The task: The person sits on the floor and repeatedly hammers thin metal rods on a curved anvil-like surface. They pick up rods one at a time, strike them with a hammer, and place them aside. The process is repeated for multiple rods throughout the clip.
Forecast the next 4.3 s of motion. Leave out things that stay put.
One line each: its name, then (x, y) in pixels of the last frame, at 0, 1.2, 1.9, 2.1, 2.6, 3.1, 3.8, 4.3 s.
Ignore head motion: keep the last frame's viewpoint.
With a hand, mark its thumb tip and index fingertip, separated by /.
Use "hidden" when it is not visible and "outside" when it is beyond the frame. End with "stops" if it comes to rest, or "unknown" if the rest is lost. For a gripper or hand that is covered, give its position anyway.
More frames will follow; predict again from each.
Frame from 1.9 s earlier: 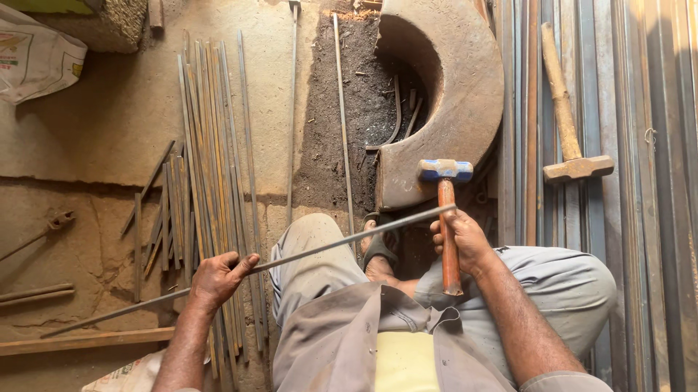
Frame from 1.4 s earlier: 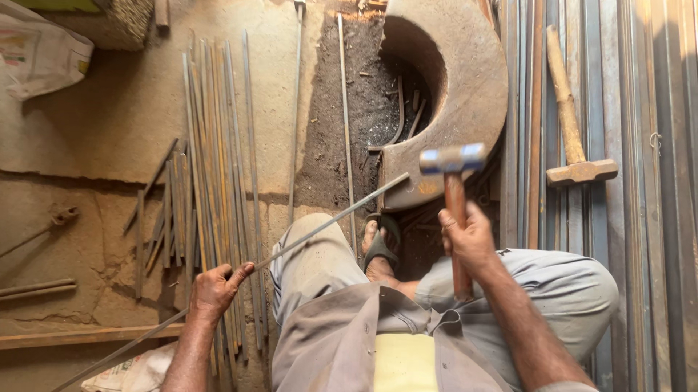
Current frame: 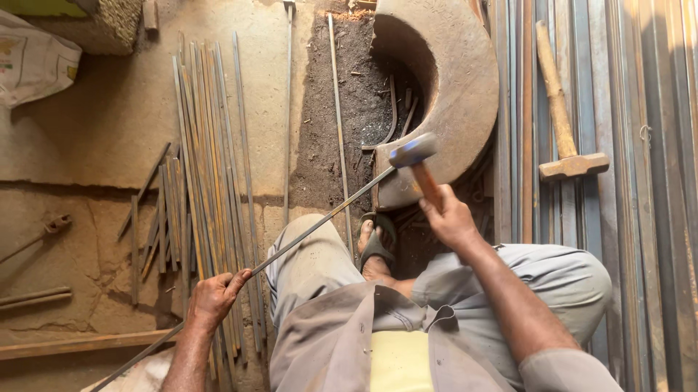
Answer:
blue-headed hammer with red handle: (425, 183) (467, 176) (467, 176) (467, 176) (467, 176) (467, 176) (461, 165) (463, 127)
thin square metal rod: (249, 274) (449, 163) (543, 164) (589, 137) (608, 129) (408, 146) (335, 202) (338, 201)
left hand: (253, 267)/(235, 296) (442, 187)/(445, 197) (532, 155)/(544, 165) (575, 114)/(589, 124) (582, 109)/(596, 116) (406, 155)/(399, 170) (291, 241)/(288, 249) (290, 243)/(285, 251)
right hand: (420, 197)/(430, 187) (464, 238)/(446, 237) (564, 221)/(532, 230) (631, 186)/(580, 188) (657, 175)/(608, 179) (407, 235)/(401, 229) (452, 175)/(445, 186) (450, 153)/(461, 149)

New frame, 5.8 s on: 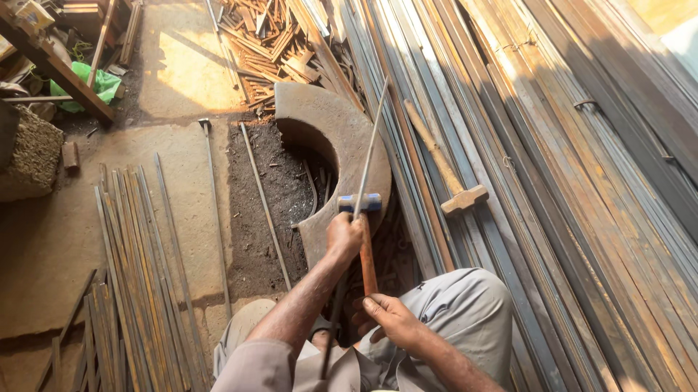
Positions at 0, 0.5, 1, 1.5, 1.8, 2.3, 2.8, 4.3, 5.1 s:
blue-headed hammer with red handle: (365, 242) (365, 242) (365, 242) (365, 242) (365, 242) (328, 227) (333, 211) (360, 223) (360, 223)
thin square metal rod: (357, 216) (428, 181) (432, 176) (397, 198) (314, 230) (313, 222) (313, 222) (396, 218) (435, 182)
left hand: (361, 214)/(356, 214) (413, 163)/(426, 166) (415, 151)/(423, 155) (391, 175)/(400, 177) (297, 256)/(304, 235) (274, 277)/(287, 247) (274, 276)/(286, 246) (397, 204)/(404, 206) (419, 161)/(433, 156)
right hand: (364, 299)/(354, 306) (463, 216)/(442, 240) (465, 206)/(443, 224) (395, 272)/(394, 263) (361, 256)/(374, 241) (366, 248)/(371, 253) (362, 225)/(370, 215) (417, 275)/(397, 288) (470, 208)/(433, 219)

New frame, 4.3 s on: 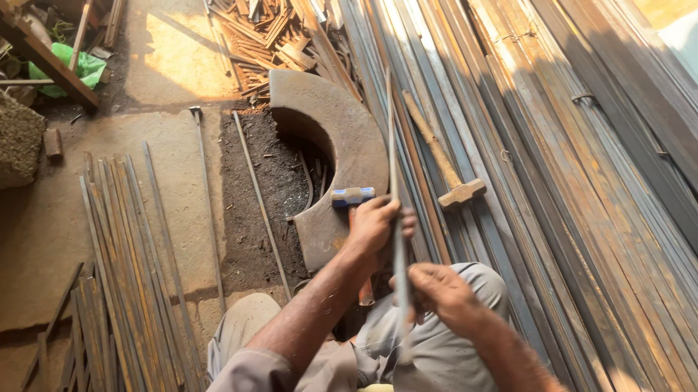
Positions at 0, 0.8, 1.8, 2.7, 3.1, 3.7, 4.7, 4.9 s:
blue-headed hammer with red handle: (354, 210) (354, 210) (354, 210) (358, 232) (371, 193) (363, 235) (366, 227) (366, 227)
thin square metal rod: (396, 212) (439, 177) (443, 178) (271, 266) (271, 268) (271, 267) (441, 247) (440, 247)
left hand: (397, 198)/(403, 200) (421, 154)/(435, 149) (422, 152)/(434, 151) (235, 307)/(235, 323) (236, 308)/(236, 327) (237, 308)/(232, 322) (459, 292)/(461, 297) (458, 286)/(460, 291)
right hand: (418, 270)/(396, 283) (475, 205)/(438, 215) (479, 200)/(452, 221) (345, 241)/(356, 239) (365, 216)/(376, 201) (349, 243)/(364, 248) (428, 217)/(432, 212) (428, 211)/(431, 210)

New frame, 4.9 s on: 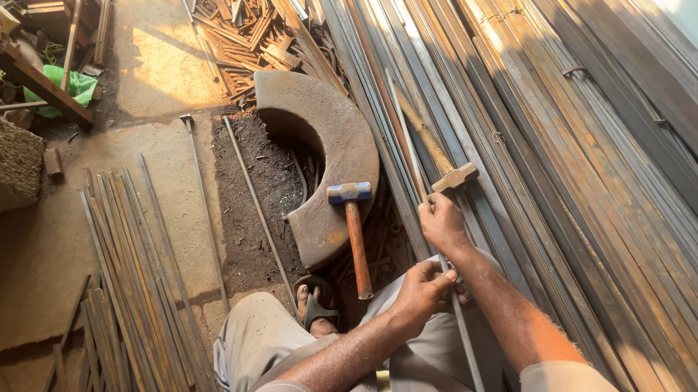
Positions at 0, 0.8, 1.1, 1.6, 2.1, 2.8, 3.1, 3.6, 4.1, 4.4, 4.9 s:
blue-headed hammer with red handle: (354, 229) (354, 229) (354, 229) (354, 229) (354, 229) (356, 222) (356, 173) (339, 180) (334, 188) (343, 213) (343, 212)
thin square metal rod: (434, 234) (434, 208) (436, 187) (439, 182) (359, 206) (281, 258) (282, 259) (275, 275) (272, 278) (276, 255) (333, 212)
left hand: (454, 272)/(456, 276) (434, 206)/(449, 207) (424, 181)/(449, 173) (424, 173)/(448, 168) (356, 217)/(367, 226) (246, 310)/(246, 325) (246, 313)/(247, 324) (236, 335)/(237, 341) (232, 346)/(234, 354) (242, 311)/(240, 326) (334, 229)/(336, 232)
right hand: (420, 199)/(424, 198) (463, 208)/(450, 215) (474, 228)/(434, 237) (475, 211)/(433, 225) (367, 299)/(363, 313) (356, 213)/(356, 224) (356, 197)/(363, 188) (346, 196)/(354, 185) (347, 204)/(359, 202) (346, 220)/(356, 232) (365, 281)/(365, 275)

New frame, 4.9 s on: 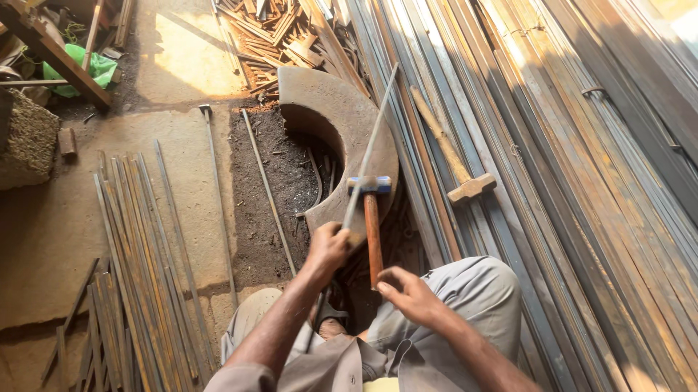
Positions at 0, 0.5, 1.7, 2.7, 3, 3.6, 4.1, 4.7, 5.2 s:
blue-headed hammer with red handle: (372, 221) (372, 221) (372, 221) (372, 218) (383, 200) (378, 220) (373, 217) stops
thin square metal rod: (350, 212) (441, 179) (451, 174) (304, 237) (303, 247) (301, 243) (354, 215) (445, 181) (450, 181)
left hand: (349, 230)/(351, 233) (425, 157)/(441, 156) (430, 139)/(439, 153) (261, 296)/(264, 306) (257, 308)/(261, 311) (264, 296)/(264, 300) (350, 240)/(355, 238) (432, 160)/(448, 157) (434, 157)/(448, 144)
right hand: (379, 284)/(378, 278) (481, 215)/(442, 221) (486, 196)/(466, 214) (360, 234)/(369, 236) (379, 217)/(384, 222) (364, 234)/(374, 238) (392, 255)/(389, 251) (493, 211)/(449, 209) (498, 210)/(459, 219)

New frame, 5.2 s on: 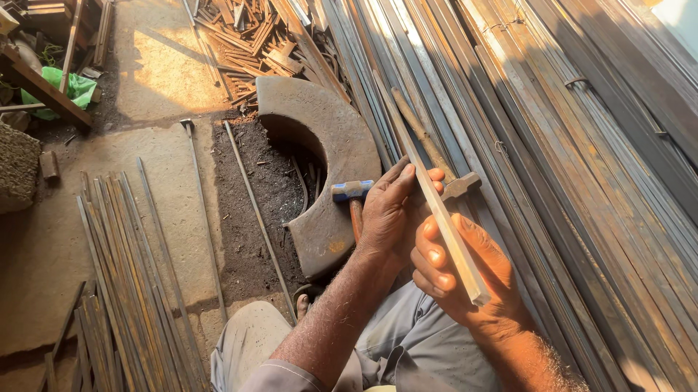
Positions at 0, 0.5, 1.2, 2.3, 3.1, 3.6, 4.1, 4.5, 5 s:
blue-headed hammer with red handle: (357, 216) (357, 216) (357, 216) (357, 216) (357, 216) (357, 216) (357, 216) (367, 246) (367, 204)
thin square metal rod: (426, 187) (304, 230) (159, 283) stops
thin square metal rod: (257, 216) (257, 216) (257, 216) (258, 213) (288, 177) (263, 191) (265, 291) (250, 347) (232, 355)
left hand: (408, 164)/(423, 150) (286, 273)/(275, 283) outside (289, 268)/(281, 271) (290, 220)/(290, 220) (249, 210)/(253, 211) (234, 350)/(234, 354) outside outside
right hand: (468, 219)/(430, 230) (349, 314)/(349, 304) (353, 322)/(353, 309) (408, 302)/(410, 290) (380, 307)/(382, 299) (389, 308)/(389, 299) (356, 258)/(365, 246) (356, 257)/(369, 258) (365, 222)/(370, 207)

